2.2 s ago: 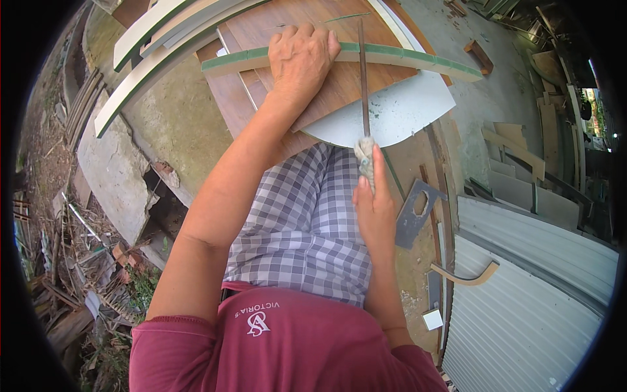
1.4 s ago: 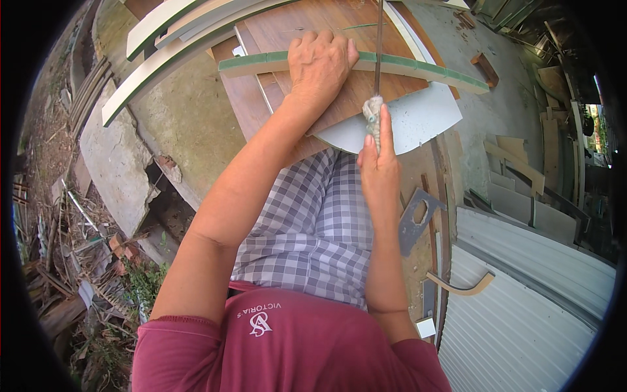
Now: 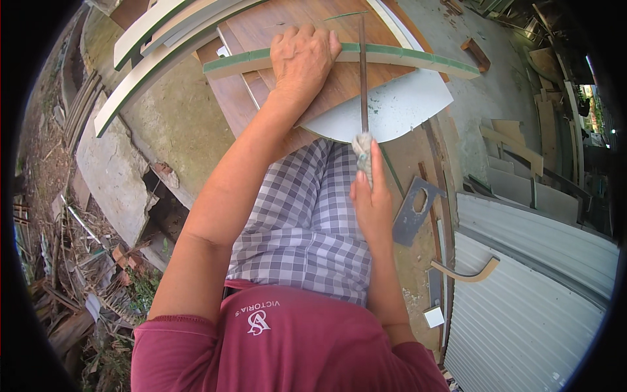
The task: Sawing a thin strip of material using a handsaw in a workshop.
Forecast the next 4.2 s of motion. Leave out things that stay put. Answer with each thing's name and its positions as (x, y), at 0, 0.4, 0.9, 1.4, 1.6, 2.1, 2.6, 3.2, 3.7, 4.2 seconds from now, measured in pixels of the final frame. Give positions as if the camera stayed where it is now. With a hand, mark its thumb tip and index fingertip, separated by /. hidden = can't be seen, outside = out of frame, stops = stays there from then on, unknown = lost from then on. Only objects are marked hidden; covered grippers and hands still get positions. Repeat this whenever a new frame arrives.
thin handsaw with cloth-wrapped handle: (364, 112) (363, 134) (363, 128) (368, 101) (368, 134) (367, 137) (366, 124) (366, 133) (367, 117) (372, 114)
green-edged wooden strip with saw cuts: (346, 53) (350, 53) (350, 53) (350, 48) (347, 47) (346, 50) (349, 51) (349, 51) (350, 52) (342, 38)
right hand: (360, 172)/(375, 140) (356, 187)/(370, 157) (356, 184)/(369, 153) (363, 162)/(375, 133) (364, 189)/(376, 158) (359, 190)/(374, 161) (361, 179)/(376, 148) (361, 186)/(374, 156) (360, 175)/(375, 143) (373, 175)/(385, 144)

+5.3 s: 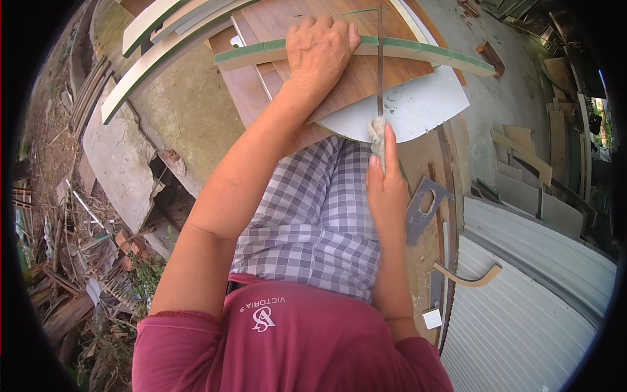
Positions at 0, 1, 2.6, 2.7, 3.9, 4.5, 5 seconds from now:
thin handsaw with cloth-wrapped handle: (380, 97) (385, 102) (379, 94) (378, 107) (377, 119) (381, 110) (375, 121)
green-edged wooden strip with saw cuts: (361, 45) (357, 29) (363, 43) stops
left hand: (351, 29)/(339, 34) (346, 16)/(330, 25) (349, 26)/(336, 32) stops
right hand: (373, 159)/(387, 128) (382, 162)/(397, 132) (370, 149)/(382, 120) (370, 158)/(383, 127) (370, 177)/(384, 146) (374, 169)/(387, 139) (368, 180)/(382, 150)

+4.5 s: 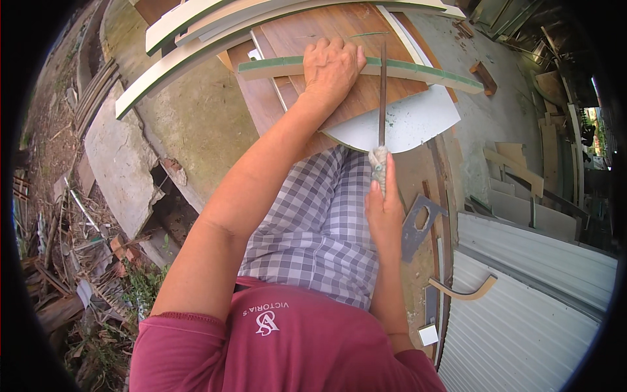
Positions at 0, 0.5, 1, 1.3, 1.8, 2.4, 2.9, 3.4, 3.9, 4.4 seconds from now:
thin handsaw with cloth-wrapped handle: (382, 127) (377, 137) (382, 144) (389, 104) (391, 101) (389, 103) (391, 99) (390, 101) (390, 111) (385, 129)
right hand: (375, 181)/(387, 154) (369, 191)/(382, 163) (373, 192)/(390, 163) (379, 161)/(393, 135) (382, 162)/(396, 135) (378, 161)/(391, 137) (380, 155)/(392, 131) (382, 161)/(395, 135) (380, 168)/(395, 141) (376, 185)/(391, 157)

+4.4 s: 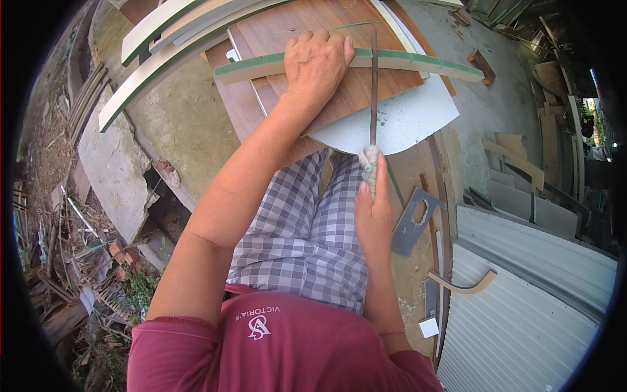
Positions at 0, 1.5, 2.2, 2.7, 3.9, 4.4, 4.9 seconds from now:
thin handsaw with cloth-wrapped handle: (373, 124) (377, 145) (386, 101) (384, 122) (366, 150) (366, 156) (359, 139)
green-edged wooden strip with saw cuts: (356, 58) (362, 60) (369, 63) (369, 43) hidden hidden (242, 65)
left hand: (347, 43)/(335, 48) (350, 45)/(339, 50) (360, 48)/(346, 51) (361, 34)/(347, 39) (329, 30)/(325, 28) unknown
right hand: (365, 186)/(380, 154) (362, 199)/(379, 171) (375, 161)/(394, 133) (373, 181)/(391, 154) (359, 155)/(378, 120) (358, 173)/(376, 141) (354, 162)/(371, 133)

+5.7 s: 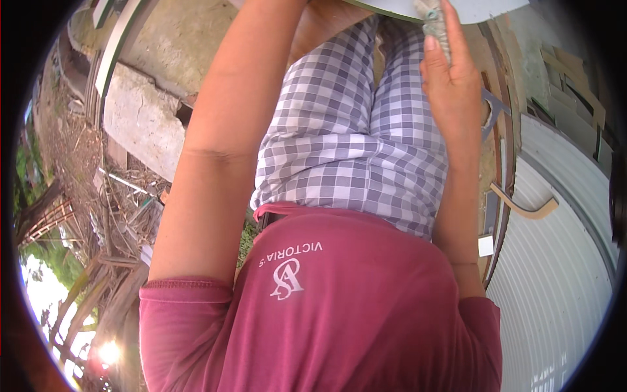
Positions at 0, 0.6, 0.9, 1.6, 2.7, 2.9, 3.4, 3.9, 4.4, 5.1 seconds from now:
thin handsaw with cloth-wrapped handle: (431, 15) outside outside outside outside outside outside outside outside (404, 16)
right hand: (434, 40)/(447, 2) (431, 16)/outside (434, 60)/(452, 29) (431, 23)/outside (428, 16)/outside (398, 65)/(426, 24) (400, 67)/(428, 26) (400, 61)/(426, 21) (398, 39)/outside (403, 89)/(435, 52)

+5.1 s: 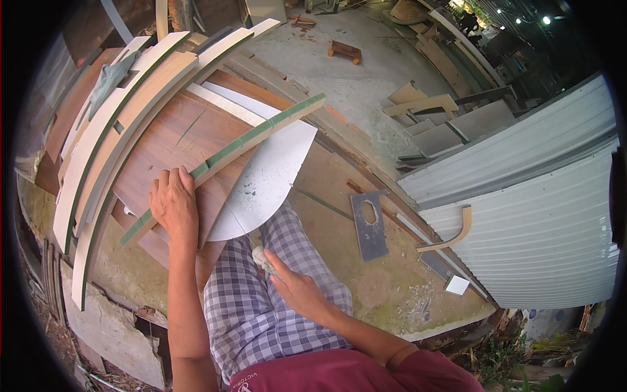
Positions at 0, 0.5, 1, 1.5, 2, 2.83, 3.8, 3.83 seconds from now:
thin handsaw with cloth-wrapped handle: (244, 230) (241, 229) (235, 218) (227, 197) (223, 186) (240, 220) (232, 216) (235, 221)
right hand: (269, 275)/(270, 243) (267, 275)/(263, 243) (260, 267)/(258, 233) (249, 243)/(247, 206) (246, 235)/(245, 200) (266, 269)/(264, 236) (252, 256)/(250, 222) (254, 260)/(253, 226)

